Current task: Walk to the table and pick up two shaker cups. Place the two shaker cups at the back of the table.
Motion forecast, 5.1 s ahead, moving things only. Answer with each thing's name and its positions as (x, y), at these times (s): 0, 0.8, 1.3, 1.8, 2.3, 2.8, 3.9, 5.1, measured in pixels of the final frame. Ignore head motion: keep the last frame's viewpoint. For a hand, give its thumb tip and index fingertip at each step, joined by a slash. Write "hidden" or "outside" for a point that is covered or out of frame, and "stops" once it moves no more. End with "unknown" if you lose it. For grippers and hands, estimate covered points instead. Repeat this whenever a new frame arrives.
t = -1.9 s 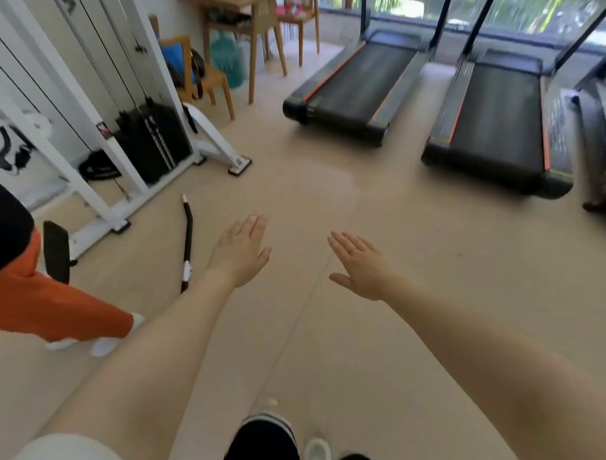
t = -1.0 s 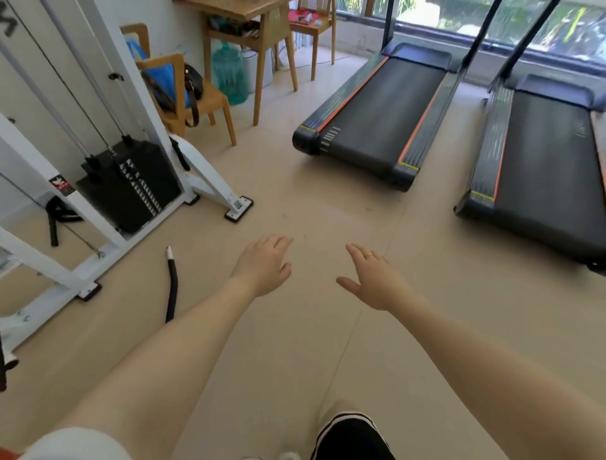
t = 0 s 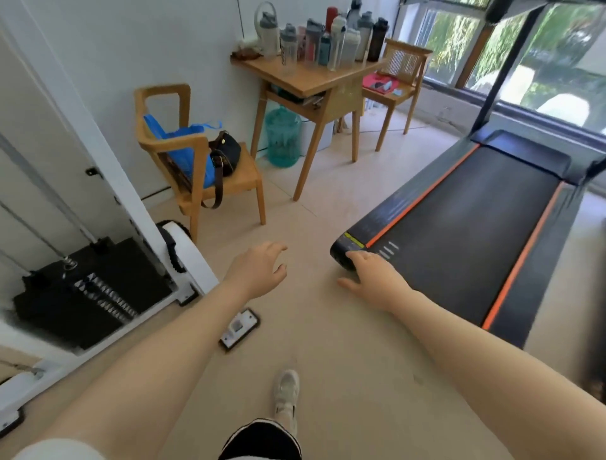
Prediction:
smoky gray shaker cup: (364, 36) (364, 36) (364, 36) (364, 36) (364, 36) (364, 36) (365, 36) outside
tall black shaker cup: (378, 40) (378, 40) (378, 40) (378, 40) (378, 40) (378, 40) (378, 38) outside
left hand: (285, 251)/(286, 233) (315, 91)/(314, 85) (335, 68)/(336, 67) (365, 31)/(368, 27) outside (372, 10)/(367, 10) (374, 29)/(365, 22) outside
right hand: (338, 269)/(347, 241) (342, 106)/(347, 103) (349, 91)/(356, 93) (370, 61)/(376, 58) (391, 18)/(389, 20) (381, 19)/(377, 20) (390, 37)/(373, 30) outside

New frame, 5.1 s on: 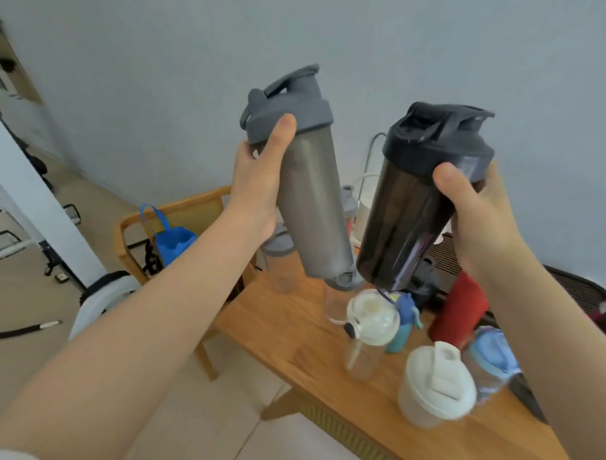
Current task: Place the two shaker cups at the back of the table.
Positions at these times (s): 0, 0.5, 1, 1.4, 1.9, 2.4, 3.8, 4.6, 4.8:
smoky gray shaker cup: (301, 175) (291, 141) (295, 188) (306, 216) (306, 213) (309, 210) (316, 210) (322, 211) (310, 218)
tall black shaker cup: (417, 197) (356, 161) (320, 193) (311, 216) (317, 219) (315, 220) (354, 199) stops
clear shaker cup with gray lid: (348, 209) (348, 209) (348, 209) (348, 209) (348, 209) (348, 209) (333, 211) stops
left hand: (296, 117)/(284, 127) (289, 99)/(283, 100) (288, 167)/(294, 154) (296, 208)/(304, 182) (296, 206)/(312, 180) (309, 190)/(310, 169) (305, 204)/(325, 175) (314, 202)/(329, 175) (297, 210)/(316, 181)
right hand: (437, 171)/(442, 145) (347, 134)/(364, 125) (313, 198)/(333, 175) (306, 232)/(322, 209) (317, 226)/(354, 204) (317, 231)/(342, 203) (332, 205)/(339, 186) (332, 214)/(342, 190) (332, 214)/(342, 189)

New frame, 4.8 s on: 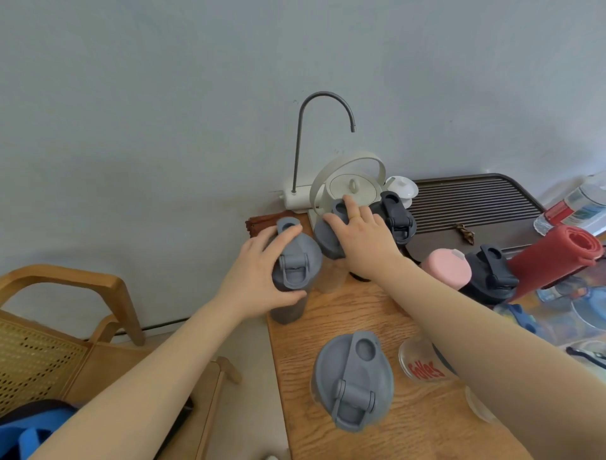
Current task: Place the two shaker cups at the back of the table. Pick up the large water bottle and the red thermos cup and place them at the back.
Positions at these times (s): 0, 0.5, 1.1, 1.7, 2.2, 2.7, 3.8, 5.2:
smoky gray shaker cup: (294, 272) (310, 286) (293, 284) (289, 281) stops
tall black shaker cup: (390, 228) (376, 244) (387, 232) (383, 230) (399, 248) (392, 276) (397, 270) (397, 270)
clear shaker cup with gray lid: (332, 247) (340, 237) (337, 261) (359, 285) (355, 272) (351, 270) (346, 272) (346, 272)
left hand: (305, 290)/(300, 222) (309, 309)/(314, 242) (297, 305)/(292, 239) (347, 280)/(343, 209) (360, 280)/(370, 235) (358, 277)/(369, 232) outside outside
right hand: (336, 252)/(325, 207) (368, 252)/(369, 200) (333, 253)/(327, 220) (377, 211)/(389, 185) (400, 239)/(398, 215) (392, 229)/(394, 220) outside outside

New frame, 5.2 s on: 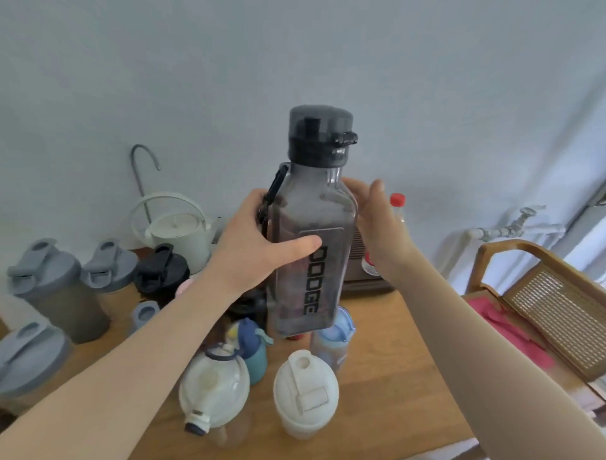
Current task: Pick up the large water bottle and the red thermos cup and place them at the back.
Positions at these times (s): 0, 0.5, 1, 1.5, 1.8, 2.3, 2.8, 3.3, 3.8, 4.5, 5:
tall black shaker cup: (163, 277) (163, 277) (163, 277) (163, 277) (163, 277) (163, 277) (163, 277) (163, 277) (163, 277) (163, 277) (154, 288)
clear shaker cup with gray lid: (116, 283) (116, 283) (116, 283) (116, 283) (116, 283) (116, 283) (116, 283) (116, 283) (116, 283) (81, 291) (68, 288)
large gray DODGE water bottle: (311, 226) (219, 209) (141, 138) outside outside outside (58, 235) (61, 238) stops
red thermos cup: (295, 336) (294, 295) (272, 200) (22, 148) outside (46, 177) (103, 229) (105, 240) stops
left hand: (321, 246)/(295, 205) (231, 210)/(199, 187) (155, 137)/(130, 123) outside outside (8, 181)/outside (61, 257)/(60, 230) (54, 251)/(67, 236) outside/(12, 230) (42, 305)/(24, 247) (40, 292)/(21, 239)
right hand: (356, 181)/(326, 183) (281, 288)/(293, 248) (255, 172)/(285, 129) (29, 92)/(62, 66) outside/(59, 78) (35, 156)/(69, 133) (87, 236)/(100, 205) (81, 244)/(95, 219) (81, 242)/(129, 211) (55, 291)/(113, 249) (138, 301)/(162, 242)

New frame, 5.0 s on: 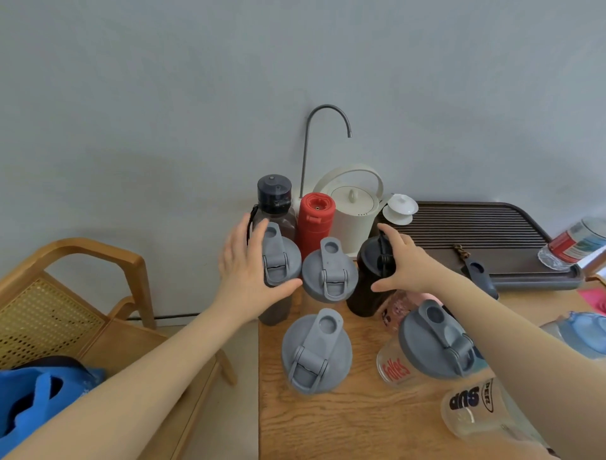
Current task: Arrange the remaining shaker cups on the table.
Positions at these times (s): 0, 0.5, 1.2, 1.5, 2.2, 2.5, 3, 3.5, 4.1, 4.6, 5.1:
tall black shaker cup: (373, 275) (370, 261) (361, 236) stops
clear shaker cup with gray lid and red lettering: (426, 346) (426, 346) (426, 346) (414, 350) (376, 299) (379, 290) (386, 281) stops
clear shaker cup with gray lid and black lettering: (316, 352) (316, 352) (316, 352) (316, 352) (322, 356) (338, 352) stops
clear SUP shaker cup with white lid and navy loop: (488, 410) (488, 410) (488, 410) (488, 410) (488, 410) (488, 410) (488, 410) (497, 391) (428, 446) (296, 420) (267, 345)
white frosted shaker cup: outside outside outside outside outside outside outside (605, 420) (497, 429) (409, 361) (417, 347)
left hand: (299, 279)/(268, 218) (348, 293)/(342, 231) (351, 295)/(349, 235) (369, 311)/(370, 282) (316, 395)/(341, 313) (347, 391)/(349, 307) (507, 406)/(478, 336) outside/(570, 361) outside/(519, 431) outside/(317, 408) (317, 376)/(259, 315)
right hand: (370, 290)/(376, 225) (366, 265)/(369, 209) (411, 241)/(409, 203) (429, 380)/(402, 291) (362, 300)/(375, 245) (365, 294)/(377, 237) (549, 305)/(539, 283) (602, 454)/(589, 367) outside/(485, 375) (412, 390)/(415, 317) (361, 405)/(360, 313)

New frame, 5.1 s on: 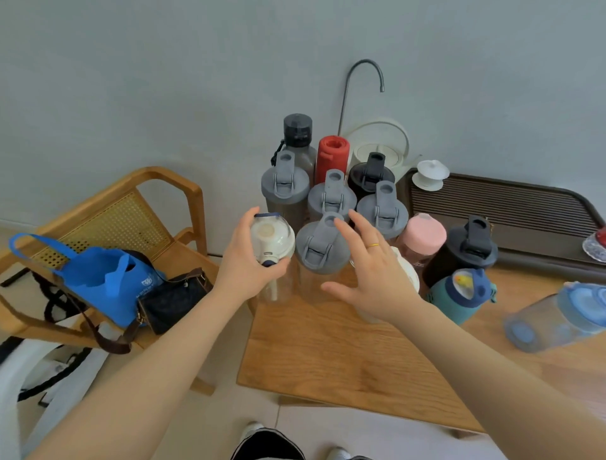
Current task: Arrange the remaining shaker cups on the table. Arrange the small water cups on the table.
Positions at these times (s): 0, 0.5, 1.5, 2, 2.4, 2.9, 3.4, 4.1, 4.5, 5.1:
clear shaker cup with gray lid and black lettering: (322, 256) (306, 251) (248, 239) (248, 239) (248, 239) (304, 242) (324, 247) stops
clear SUP shaker cup with white lid and navy loop: (271, 251) (273, 248) (269, 254) (259, 266) (277, 259) (278, 235) (278, 237) (273, 231) stops
white frosted shaker cup: (400, 277) (400, 277) (400, 277) (400, 277) (400, 277) (400, 277) (379, 282) (370, 285) (365, 272) (382, 262)
left hand: (292, 259)/(258, 206) (273, 270)/(261, 219) (264, 274)/(258, 216) (250, 282)/(249, 219) (269, 279)/(270, 226) (277, 254)/(272, 207) (279, 278)/(269, 234) (309, 269)/(313, 229) (324, 284)/(334, 254) (443, 286)/(455, 262)
right hand: (319, 284)/(334, 217) (288, 263)/(318, 221) (266, 254)/(297, 210) (248, 263)/(230, 218) (279, 270)/(295, 208) (305, 264)/(329, 216) (359, 290)/(397, 245) (374, 306)/(363, 247) (355, 290)/(361, 239) (551, 277)/(575, 253)

